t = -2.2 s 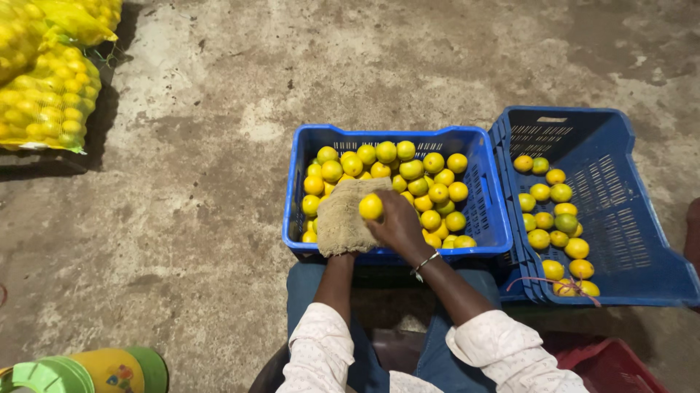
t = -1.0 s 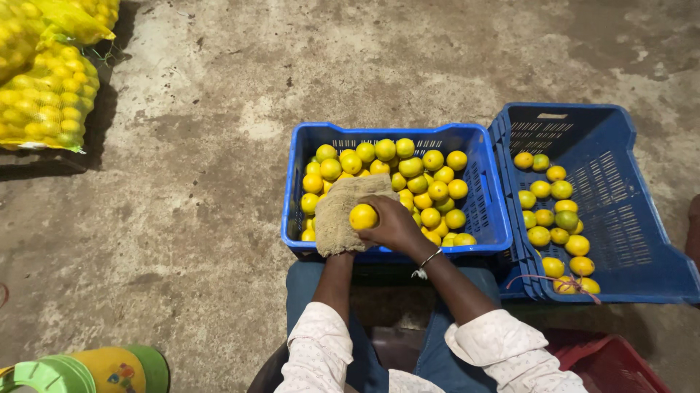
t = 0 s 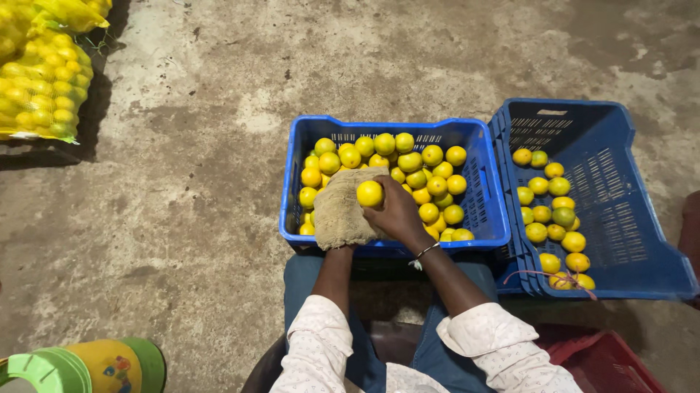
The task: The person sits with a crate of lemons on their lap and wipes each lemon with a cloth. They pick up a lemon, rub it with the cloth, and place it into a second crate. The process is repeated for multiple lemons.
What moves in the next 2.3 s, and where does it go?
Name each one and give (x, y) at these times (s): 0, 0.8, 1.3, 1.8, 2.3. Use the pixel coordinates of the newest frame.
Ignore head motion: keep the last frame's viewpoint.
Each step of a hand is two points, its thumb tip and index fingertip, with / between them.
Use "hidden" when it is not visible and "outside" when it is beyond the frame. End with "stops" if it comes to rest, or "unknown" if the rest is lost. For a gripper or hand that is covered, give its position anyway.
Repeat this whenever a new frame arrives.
yellow lemon: (370, 193) (372, 198) (361, 204) (359, 203) (368, 196)
left hand: (365, 199)/(356, 179) (370, 199)/(360, 180) (372, 205)/(364, 180) (337, 191)/(357, 179) (366, 196)/(359, 178)

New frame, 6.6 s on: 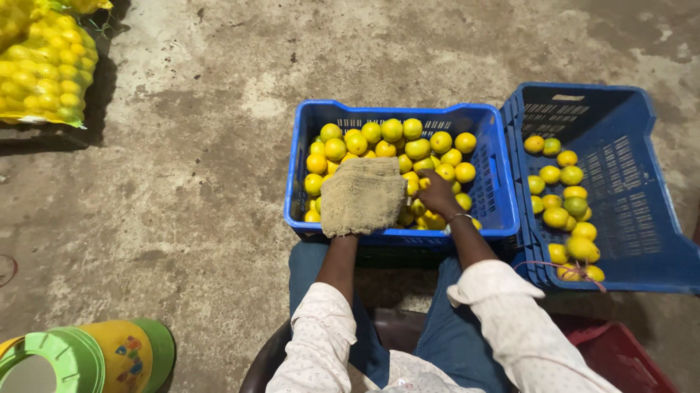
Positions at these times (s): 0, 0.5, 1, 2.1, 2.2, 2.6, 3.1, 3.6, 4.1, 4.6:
yellow lemon: (424, 182) (433, 167) (372, 201) (375, 194) (371, 195) (379, 192) (382, 188) (368, 200) (372, 187) (377, 194)
right hand: (415, 193)/(418, 173) (418, 168)/(436, 157) (367, 214)/(371, 185) (369, 208)/(376, 180) (367, 209)/(374, 183) (373, 205)/(384, 174) (372, 202)/(380, 176) (364, 209)/(374, 183) (369, 204)/(376, 177) (371, 208)/(376, 179)

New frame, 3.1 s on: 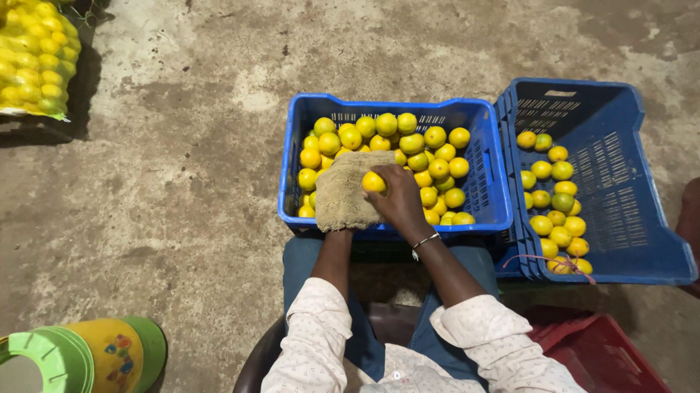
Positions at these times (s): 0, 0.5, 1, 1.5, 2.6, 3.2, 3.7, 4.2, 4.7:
yellow lemon: (374, 182) (360, 194) (364, 182) (370, 189) (370, 185) (364, 186) (368, 187) (361, 186) (362, 186)
left hand: (354, 174)/(357, 159) (344, 177)/(353, 162) (376, 190)/(358, 165) (354, 175)/(353, 159) (344, 175)/(350, 160) (339, 174)/(353, 161) (366, 182)/(359, 162) (345, 178)/(350, 163) (343, 176)/(350, 162)

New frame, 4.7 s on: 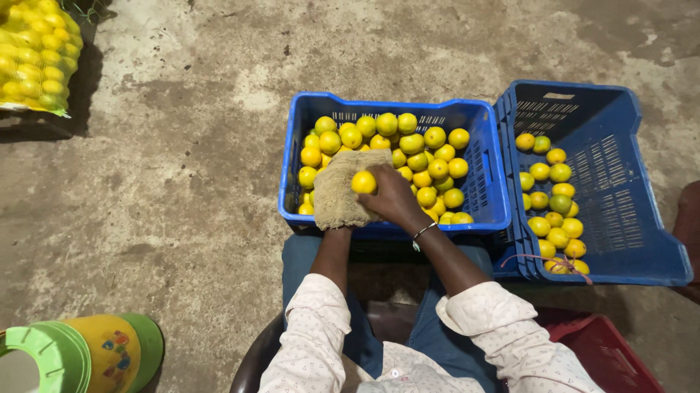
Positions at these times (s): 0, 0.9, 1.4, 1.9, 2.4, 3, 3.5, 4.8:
left hand: (344, 172)/(351, 159) (365, 177)/(357, 160) (349, 169)/(355, 155) (353, 186)/(351, 158) (349, 173)/(350, 158) (340, 170)/(347, 155) (351, 169)/(354, 154) (338, 169)/(353, 156)
right hand: (358, 195)/(365, 169) (364, 178)/(373, 157) (363, 192)/(371, 166) (361, 196)/(368, 170) (359, 192)/(369, 168) (356, 200)/(363, 174) (363, 192)/(369, 167) (360, 197)/(366, 170)

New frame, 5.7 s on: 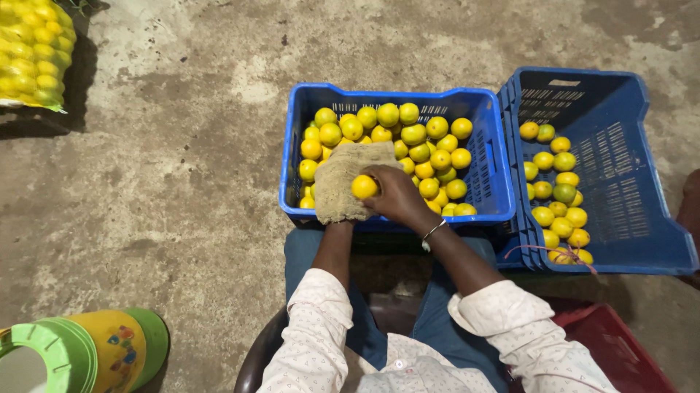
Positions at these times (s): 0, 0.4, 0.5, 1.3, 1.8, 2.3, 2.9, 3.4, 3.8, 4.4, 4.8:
beige burlap cloth: (347, 181) (346, 178) (349, 178) (355, 181) (358, 178) (355, 181) (346, 180) (348, 180) (360, 181) (374, 190) (373, 190)
yellow lemon: (364, 187) (366, 165) (372, 163) (436, 176) (574, 198) stops
yellow lemon: (441, 159) (441, 159) (441, 159) (441, 159) (445, 152) (439, 153) (380, 159) (372, 177) (384, 171) (418, 171) (410, 162)
left hand: (346, 162)/(354, 148) (342, 160)/(351, 147) (356, 162)/(354, 146) (366, 168)/(356, 149) (366, 173)/(354, 154) (366, 173)/(351, 154) (367, 173)/(355, 153) (365, 163)/(362, 144) (388, 164)/(383, 147) (404, 188)/(393, 156) (405, 195)/(393, 162)
right hand: (364, 199)/(367, 167) (365, 186)/(369, 154) (364, 181)/(371, 152) (426, 185)/(439, 163) (436, 166)/(445, 142) (428, 165)/(442, 150) (365, 182)/(376, 152) (367, 191)/(374, 164) (374, 184)/(384, 158) (410, 154)/(409, 150) (394, 163)/(398, 156)

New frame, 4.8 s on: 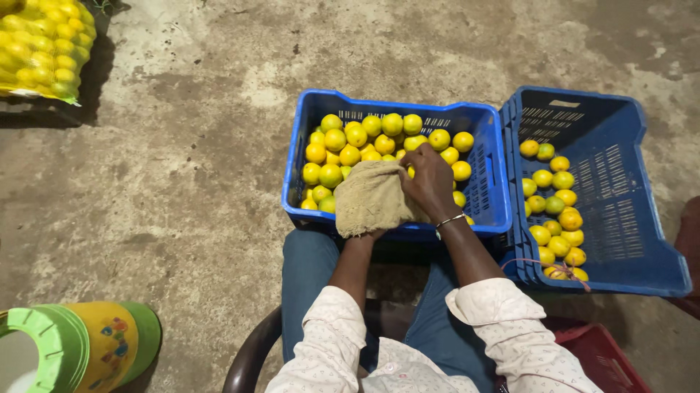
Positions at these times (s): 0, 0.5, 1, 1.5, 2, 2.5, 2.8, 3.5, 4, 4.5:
yellow lemon: (413, 171) (418, 162) (431, 199) (444, 189) (378, 189) (380, 190) (381, 193) (381, 187) (390, 180) (387, 189)
left hand: (406, 204)/(395, 171) (408, 205)/(397, 174) (402, 199)/(392, 172) (398, 193)/(393, 172) (362, 181)/(381, 171) (399, 205)/(392, 180) (396, 204)/(390, 181) (390, 191)/(392, 171) (396, 199)/(392, 176) (401, 203)/(395, 178)
right hand: (397, 172)/(401, 166) (405, 160)/(412, 146) (421, 196)/(420, 185) (429, 194)/(444, 168) (374, 196)/(382, 174) (375, 200)/(378, 175) (375, 204)/(375, 177) (379, 199)/(385, 171) (381, 198)/(393, 170) (387, 201)/(393, 177)

